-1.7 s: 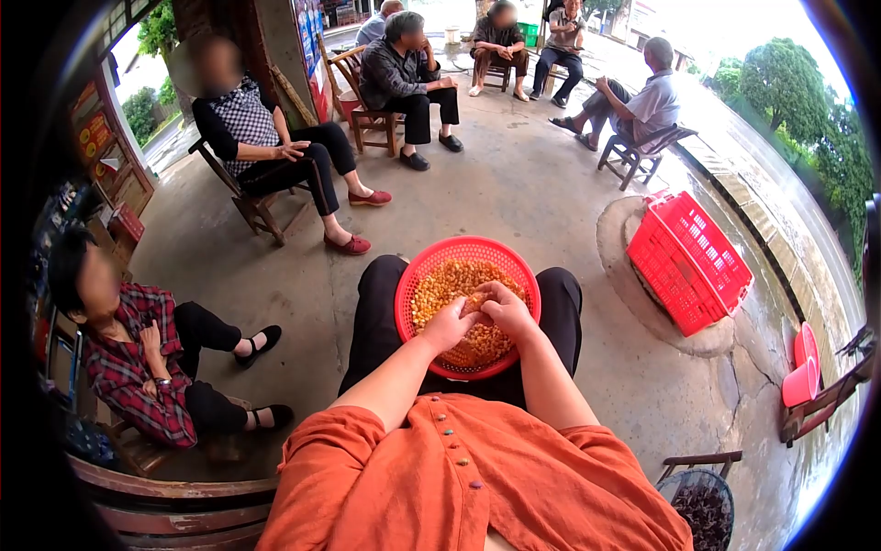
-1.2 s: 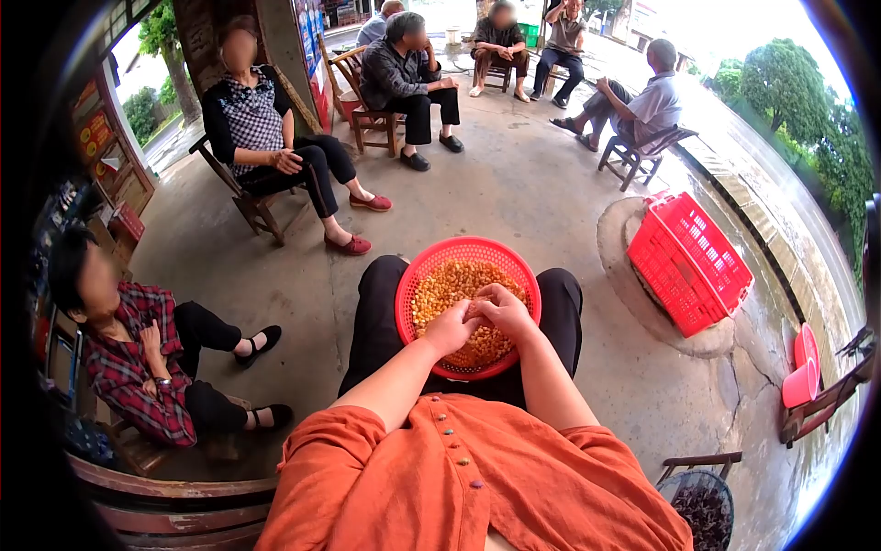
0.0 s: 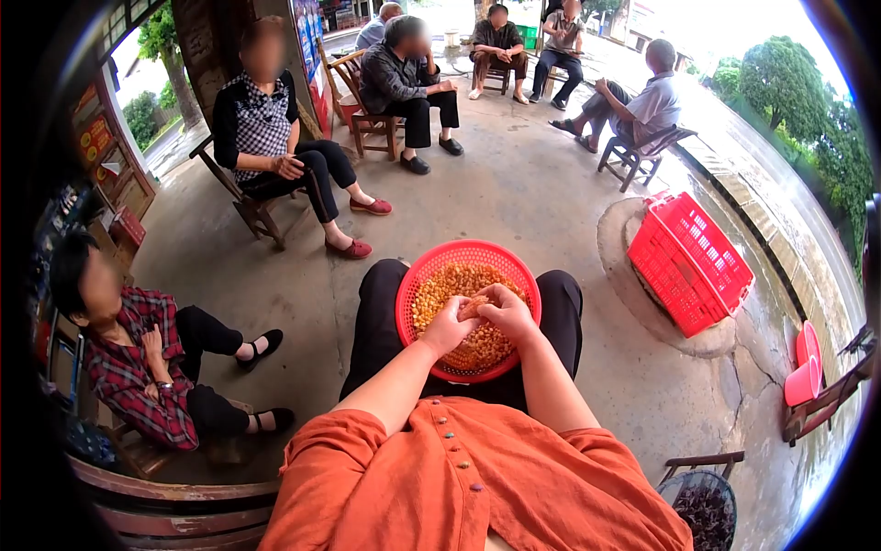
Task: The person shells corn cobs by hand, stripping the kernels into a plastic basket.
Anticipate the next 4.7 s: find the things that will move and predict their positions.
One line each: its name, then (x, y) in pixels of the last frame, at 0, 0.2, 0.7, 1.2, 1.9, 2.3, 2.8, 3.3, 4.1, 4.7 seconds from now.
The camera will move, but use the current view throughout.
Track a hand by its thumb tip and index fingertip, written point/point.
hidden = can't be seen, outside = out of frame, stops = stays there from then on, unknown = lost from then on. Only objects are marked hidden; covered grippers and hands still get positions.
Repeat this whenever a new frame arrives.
stripped reddish corn cob: (472, 307) (476, 304) (535, 282) (585, 418) (536, 452) (536, 453) (537, 448) (554, 449) (564, 439) hidden
yellow ear of corn: hidden hidden (460, 354) (460, 354) (460, 354) (460, 354) (460, 354) (460, 354) (460, 354) (437, 281)
left hand: (479, 317)/(473, 301) (478, 316)/(476, 307) (478, 311)/(480, 325) (472, 319)/(476, 320) (475, 324)/(480, 325) (476, 326)/(479, 326) (476, 328)/(479, 328) (476, 331)/(479, 329) (469, 327)/(471, 324) (436, 275)/(446, 277)
right hand: (480, 305)/(479, 296) (484, 295)/(489, 289) (553, 270)/(540, 269) (598, 408)/(589, 409) (567, 459)/(563, 457) (516, 464)/(515, 463) (527, 454)/(531, 448) (536, 461)/(539, 451) (537, 444)/(537, 443) (509, 236)/(504, 232)

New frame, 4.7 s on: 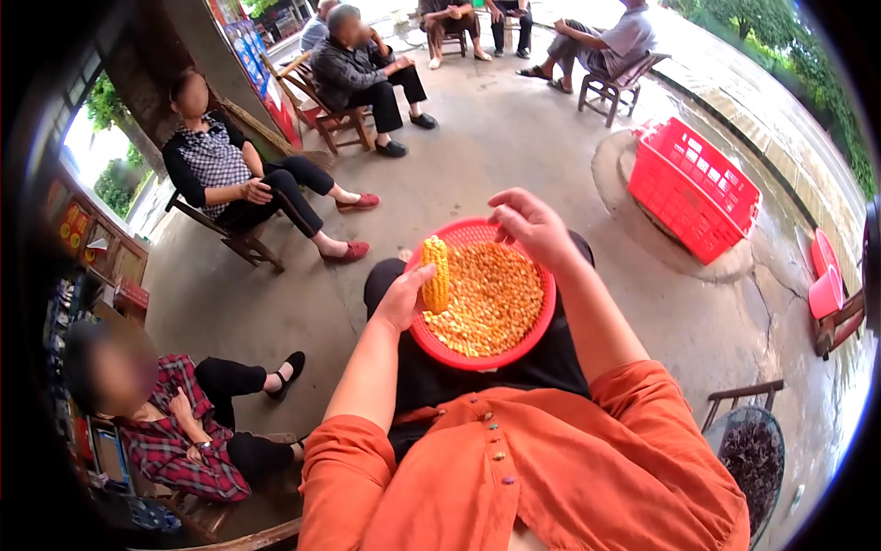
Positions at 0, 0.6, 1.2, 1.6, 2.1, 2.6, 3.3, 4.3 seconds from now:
yellow ear of corn: (435, 274) (463, 241) (469, 252) (472, 253) (472, 256) (468, 257) (420, 287) (447, 243)
left hand: (432, 267)/(444, 266) (439, 228)/(459, 229) (442, 237)/(447, 228) (448, 244)/(450, 230) (459, 246)/(460, 235) (470, 254)/(470, 244) (453, 259)/(458, 256) (412, 235)/(423, 242)
right hand: (499, 210)/(493, 206) (472, 219)/(475, 215) (453, 261)/(456, 239) (459, 264)/(461, 239) (461, 262)/(463, 241) (464, 268)/(458, 243) (219, 66)/(217, 55) (454, 259)/(432, 227)

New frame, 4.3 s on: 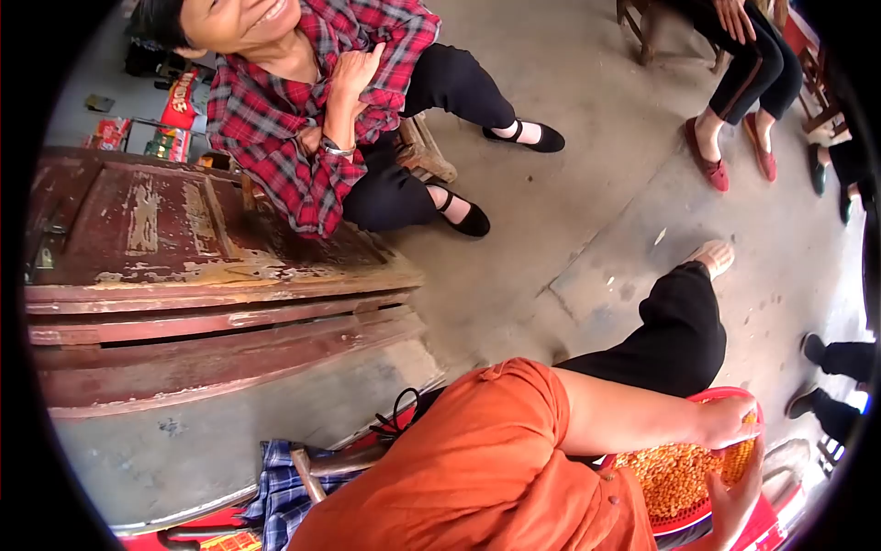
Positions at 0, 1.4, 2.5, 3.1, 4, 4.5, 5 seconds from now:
yellow ear of corn: (739, 452) (722, 480) (713, 476) (706, 474) stops
left hand: (759, 427)/(749, 421) (728, 459)/(730, 452) (706, 470)/(702, 458) (702, 465)/(692, 455) (689, 464)/(683, 459) (701, 460)/(692, 451) (702, 464)/(693, 456)
right hand: (717, 476)/(761, 435) (722, 481)/(739, 447) (693, 490)/(710, 455) (695, 481)/(704, 453) (690, 472)/(700, 450) (694, 471)/(706, 447) (691, 481)/(701, 453)

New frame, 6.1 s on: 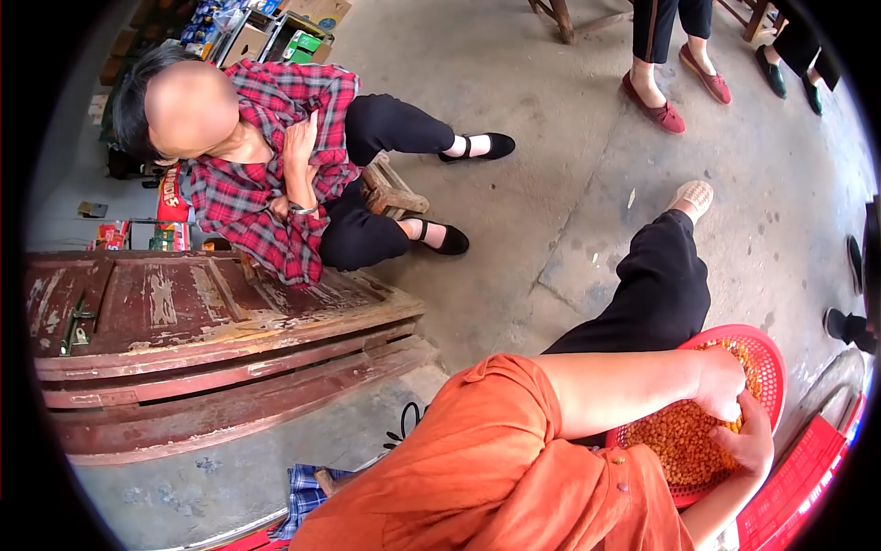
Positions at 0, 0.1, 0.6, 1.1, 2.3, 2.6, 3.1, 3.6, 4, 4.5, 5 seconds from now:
yellow ear of corn: (734, 422) (734, 422) (728, 424) hidden (727, 440) (703, 456) (697, 457) (701, 445) (698, 438) (702, 434) (708, 440)
left hand: (726, 412)/(715, 403) (724, 413)/(713, 403) (717, 417)/(708, 406) (717, 414)/(707, 407) (732, 416)/(738, 416) (704, 440)/(713, 436) (697, 447)/(708, 439) (700, 441)/(716, 432) (701, 431)/(712, 427) (707, 410)/(715, 416) (709, 426)/(721, 422)
right hand: (711, 434)/(725, 391) (711, 433)/(726, 388) (708, 434)/(720, 395) (707, 422)/(723, 391) (706, 459)/(741, 424) (679, 468)/(714, 441) (678, 461)/(704, 453) (685, 452)/(710, 445) (685, 447)/(708, 440) (688, 445)/(714, 434) (693, 444)/(718, 439)

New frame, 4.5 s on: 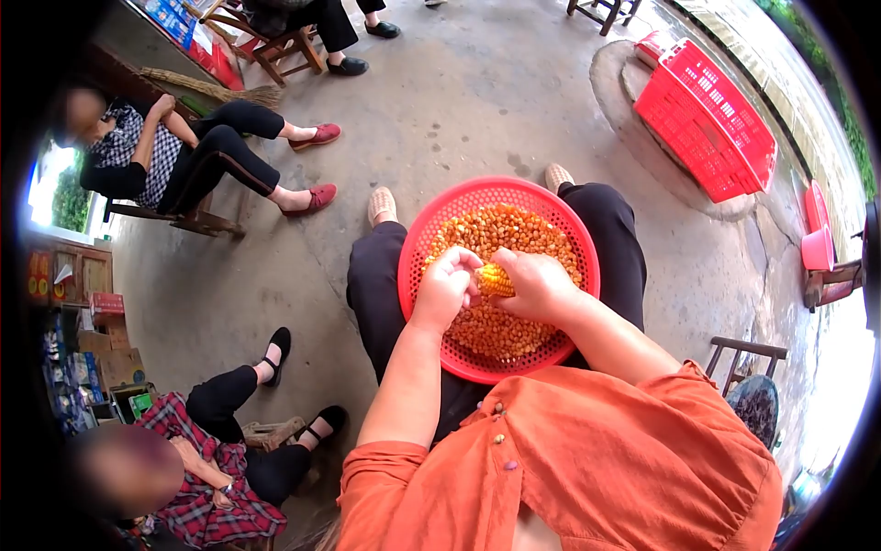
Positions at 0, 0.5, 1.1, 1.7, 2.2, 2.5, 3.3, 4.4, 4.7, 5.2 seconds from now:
yellow ear of corn: (494, 281) (496, 278) (493, 279) (497, 274) (496, 279) (503, 258) (481, 257) (495, 266) (490, 264) (494, 270)
left hand: (467, 274)/(478, 266) (478, 276)/(484, 261) (467, 276)/(479, 260) (480, 271)/(480, 257) (480, 277)/(480, 263) (498, 270)/(499, 242) (497, 272)/(480, 234) (493, 277)/(495, 241) (493, 274)/(491, 239) (490, 280)/(498, 247)
right hand: (500, 298)/(501, 267) (489, 295)/(498, 266) (491, 298)/(498, 267) (486, 295)/(493, 260) (488, 301)/(496, 265) (486, 283)/(493, 238) (506, 247)/(502, 241) (515, 258)/(503, 247) (513, 257)/(500, 246) (512, 266)/(506, 252)

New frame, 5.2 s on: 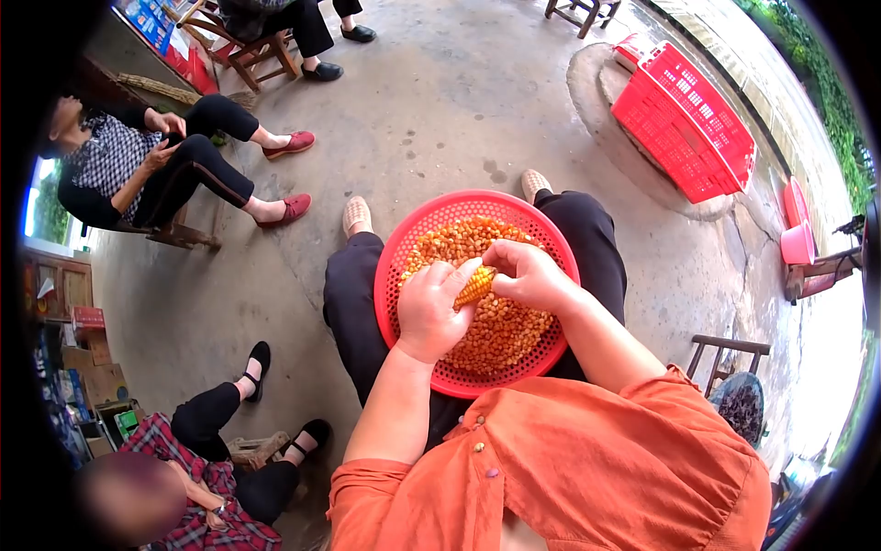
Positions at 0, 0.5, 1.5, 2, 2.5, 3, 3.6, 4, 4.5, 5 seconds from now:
left hand: (470, 296)/(477, 263) (474, 297)/(469, 258) (474, 291)/(465, 255) (475, 292)/(464, 252) (474, 295)/(472, 259) (474, 293)/(466, 252) (474, 294)/(472, 253) (489, 297)/(473, 252) (483, 302)/(476, 271) (479, 308)/(475, 280)
right hand: (492, 281)/(485, 267) (498, 270)/(485, 260) (496, 274)/(485, 258) (484, 265)/(481, 256) (492, 275)/(488, 263) (489, 261)/(482, 256) (497, 272)/(485, 257) (481, 284)/(473, 259) (485, 272)/(479, 260) (492, 278)/(485, 264)

